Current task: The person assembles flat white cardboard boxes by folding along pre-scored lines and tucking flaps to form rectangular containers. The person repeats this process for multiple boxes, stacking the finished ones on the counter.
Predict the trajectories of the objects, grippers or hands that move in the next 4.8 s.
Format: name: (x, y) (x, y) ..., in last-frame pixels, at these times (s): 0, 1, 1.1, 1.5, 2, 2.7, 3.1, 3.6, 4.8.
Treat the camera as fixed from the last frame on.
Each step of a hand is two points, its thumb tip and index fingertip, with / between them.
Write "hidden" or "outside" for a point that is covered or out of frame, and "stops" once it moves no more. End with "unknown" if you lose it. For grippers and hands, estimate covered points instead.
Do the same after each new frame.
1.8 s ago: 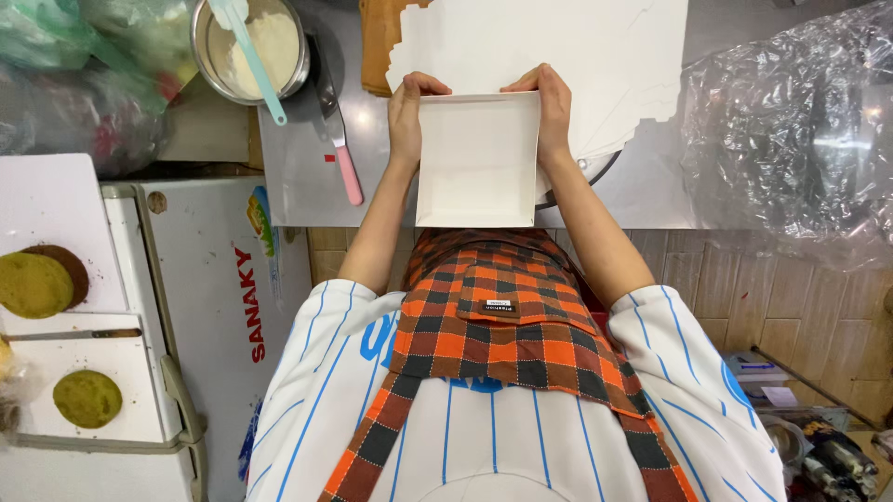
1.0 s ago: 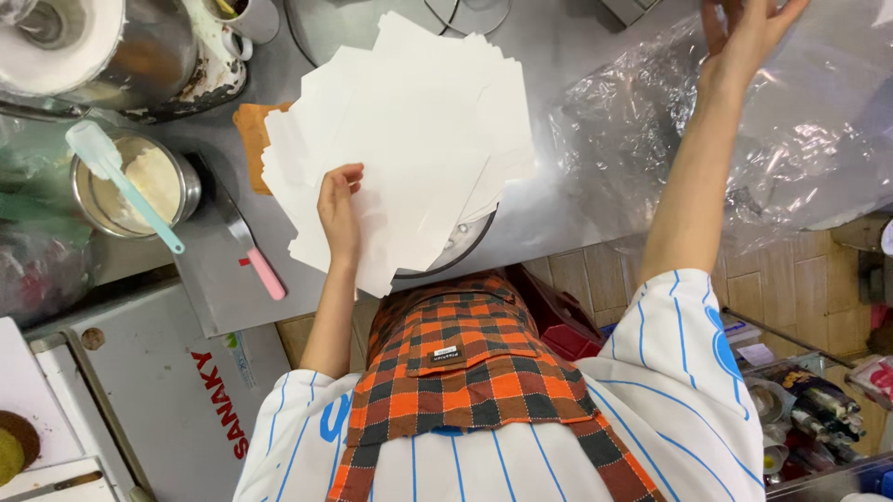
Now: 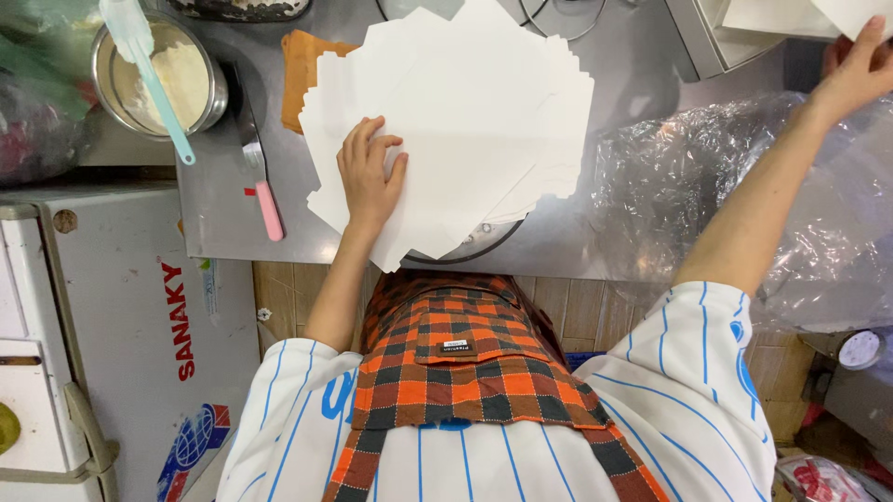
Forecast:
folded white cardboard box: (854, 14) (809, 30) (835, 30) (833, 47) (732, 2) (732, 2) hidden hidden hidden
white cardboard box blank: (446, 123) (446, 123) (446, 123) (446, 123) (417, 128) (413, 109) (438, 119) (433, 128) (435, 142)
stack of flat white cardboard blanks: (446, 131) (446, 131) (446, 131) (446, 131) (432, 125) (458, 115) (458, 115) (458, 115) (436, 151)
round metal turntable: (481, 243) (481, 243) (481, 243) (481, 243) (470, 238) (456, 220) (456, 220) (456, 220) (502, 88)
left hand: (403, 158)/(396, 146) (401, 155)/(396, 144) (402, 155)/(396, 143) (403, 156)/(397, 142) (485, 227)/(471, 157) (436, 187)/(435, 172) (444, 174)/(451, 156) (448, 183)/(435, 130) (382, 231)/(414, 189)
right hand: (879, 7)/(881, 14) (833, 22)/(885, 11) (879, 5)/outside (847, 30)/outside (536, 132)/(548, 103) (471, 206)/(471, 179) (466, 176)/(479, 152) (460, 171)/(476, 121) (413, 154)/(408, 129)

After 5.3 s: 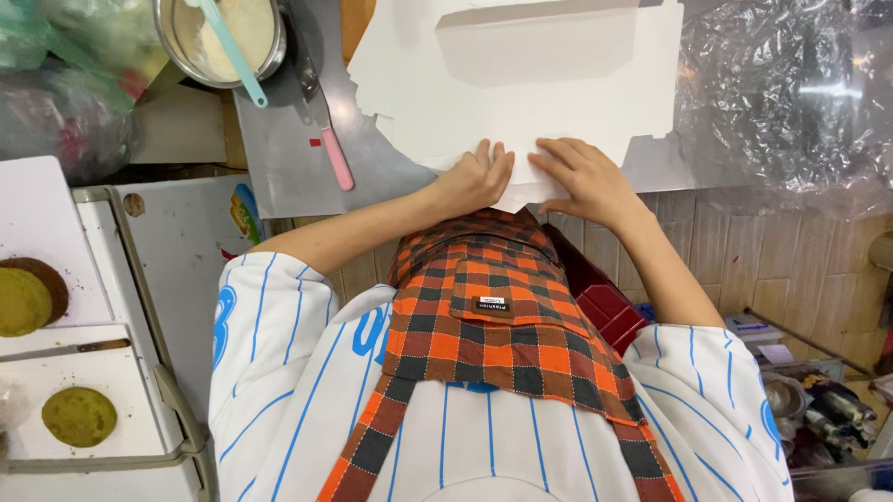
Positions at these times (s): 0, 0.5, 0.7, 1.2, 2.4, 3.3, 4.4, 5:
white cardboard box blank: (530, 81) (520, 71) (521, 75) (540, 93) (520, 130) (543, 79) (555, 67) (513, 92)
stack of flat white cardboard blanks: (519, 86) (510, 91) (510, 91) (531, 98) (539, 106) (539, 106) (539, 64) (496, 93)
round metal turntable: hidden hidden hidden (438, 17) (423, 80) (423, 80) (450, 139) (619, 104)
left hand: (496, 172)/(503, 149) (487, 116)/(504, 72) (493, 115)/(501, 62) (495, 173)/(497, 84) (447, 135)/(447, 104) (515, 131)/(524, 108) (533, 87)/(508, 45) (505, 135)/(513, 114)
right hand: (539, 203)/(536, 152) (535, 115)/(535, 75) (517, 134)/(533, 67) (525, 204)/(542, 162) (589, 159)/(594, 126) (546, 131)/(546, 118) (552, 104)/(536, 56) (526, 221)/(519, 152)

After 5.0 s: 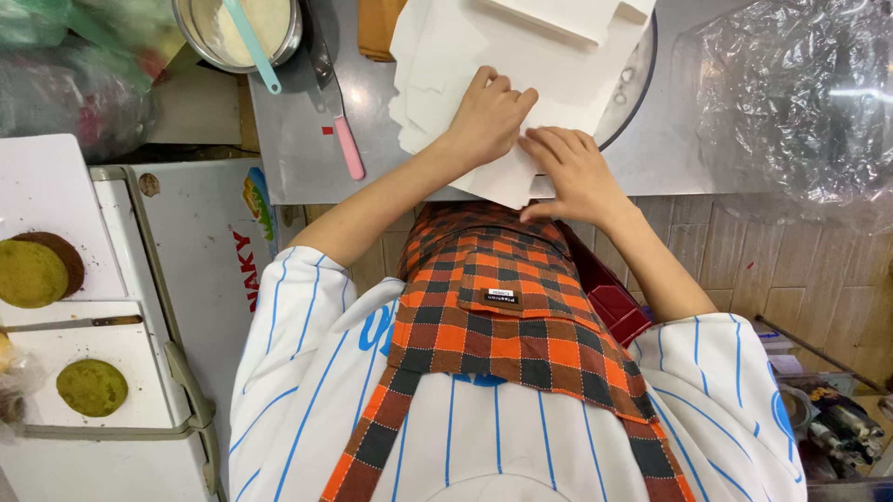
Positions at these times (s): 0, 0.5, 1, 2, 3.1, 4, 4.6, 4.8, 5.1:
white cardboard box blank: (523, 77) (522, 99) (524, 97) (529, 76) (527, 81) (514, 101) (515, 112) (509, 108) (519, 107)
stack of flat white cardboard blanks: (505, 77) (507, 82) (507, 82) (507, 82) (512, 91) (513, 108) stops
round metal turntable: (628, 86) (634, 59) (634, 59) (634, 59) (635, 26) hidden hidden hidden hidden
left hand: (514, 122)/(522, 101) (442, 224)/(473, 147) (480, 111)/(468, 49) (502, 141)/(498, 125) (444, 89)/(464, 58) (477, 177)/(497, 140) (443, 171)/(460, 119) (452, 153)/(449, 126) (478, 116)/(480, 101)
right hand: (530, 209)/(526, 137) (573, 185)/(554, 150) (575, 105)/(603, 59) (534, 141)/(544, 128) (548, 171)/(542, 161) (590, 136)/(571, 109) (594, 169)/(592, 168) (584, 176)/(577, 164) (548, 180)/(556, 148)

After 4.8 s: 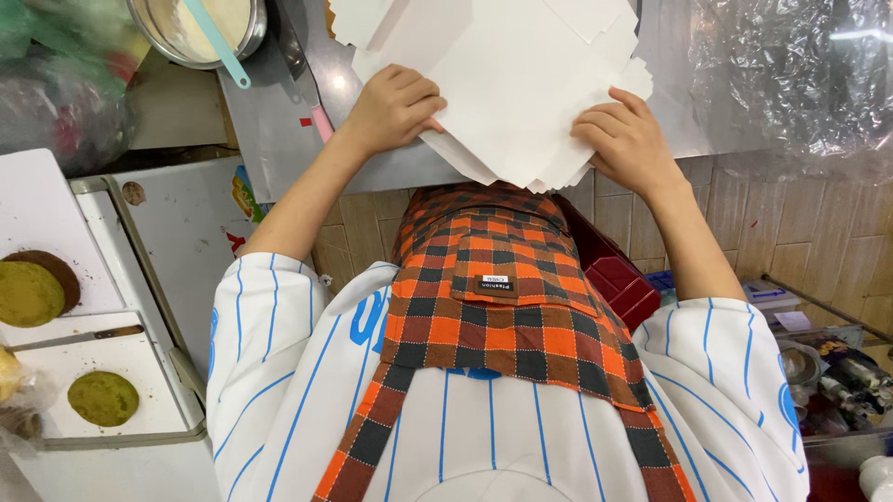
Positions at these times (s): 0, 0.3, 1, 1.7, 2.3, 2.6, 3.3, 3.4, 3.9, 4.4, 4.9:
white cardboard box blank: (502, 77) (512, 75) (503, 52) (527, 36) (559, 51) (557, 48) (567, 59) (568, 59) (549, 60) (510, 56) (508, 53)
left hand: (445, 131)/(440, 101) (469, 88)/(471, 72) (460, 118)/(444, 105) (447, 87)/(438, 39) (468, 92)/(438, 42) (465, 89)/(432, 36) (460, 107)/(459, 89) (462, 110)/(454, 97) (443, 106)/(434, 109) (536, 147)/(538, 111) (494, 162)/(504, 127)
right hand: (585, 144)/(578, 132) (548, 151)/(554, 116) (524, 109)/(559, 77) (502, 116)/(504, 70) (479, 102)/(465, 42) (469, 107)/(459, 33) (484, 100)/(476, 69) (476, 104)/(471, 66) (533, 165)/(536, 133) (578, 135)/(588, 125) (513, 156)/(517, 140)

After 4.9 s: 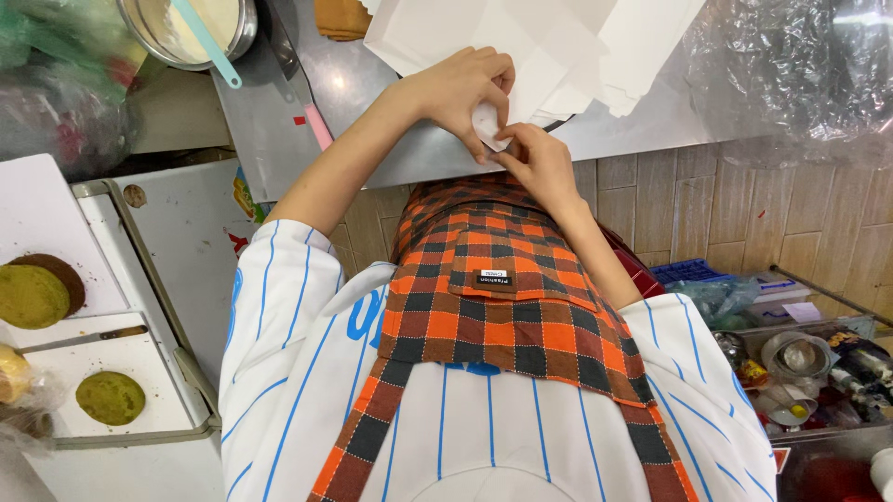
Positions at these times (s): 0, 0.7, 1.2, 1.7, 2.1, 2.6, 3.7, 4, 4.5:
white cardboard box blank: (488, 49) (471, 43) (449, 31) (433, 37) (428, 39) (426, 39) (430, 47) (441, 54) (507, 73)
left hand: (479, 160)/(487, 124) (496, 97)/(523, 57) (520, 90)/(537, 24) (511, 52)/(526, 19) (529, 40)/(515, 37) (533, 37)/(515, 50) (529, 44)/(512, 5) (506, 58)/(517, 28) (504, 106)/(519, 51)
right hand: (499, 153)/(503, 137) (559, 64)/(570, 62) (551, 47)/(572, 23) (530, 66)/(545, 35) (528, 67)/(540, 28) (520, 73)/(549, 41) (559, 41)/(583, 14) (529, 36)/(562, 1) unknown

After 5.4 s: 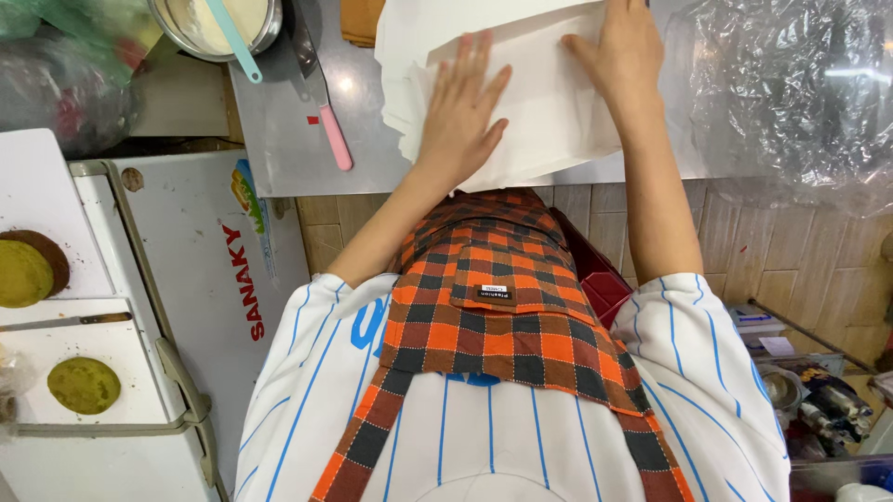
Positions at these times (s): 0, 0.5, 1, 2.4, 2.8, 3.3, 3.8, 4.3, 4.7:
white cardboard box blank: (527, 98) (470, 78) (495, 60) (502, 194) (498, 198) (494, 203) (490, 199) (487, 198) (494, 204)
left hand: (502, 122)/(502, 71) (412, 138)/(384, 126) (416, 50)/(405, 31) (450, 143)/(442, 121) (448, 134)/(436, 132) (457, 161)/(435, 149) (448, 153)/(442, 131) (440, 161)/(434, 135) (444, 167)/(446, 140)
right hand: (575, 38)/outside (479, 6)/outside outside (582, 140)/(570, 119) (574, 137)/(574, 129) (589, 145)/(571, 134) (557, 185)/(554, 123) (559, 153)/(559, 100) (569, 140)/(560, 125)

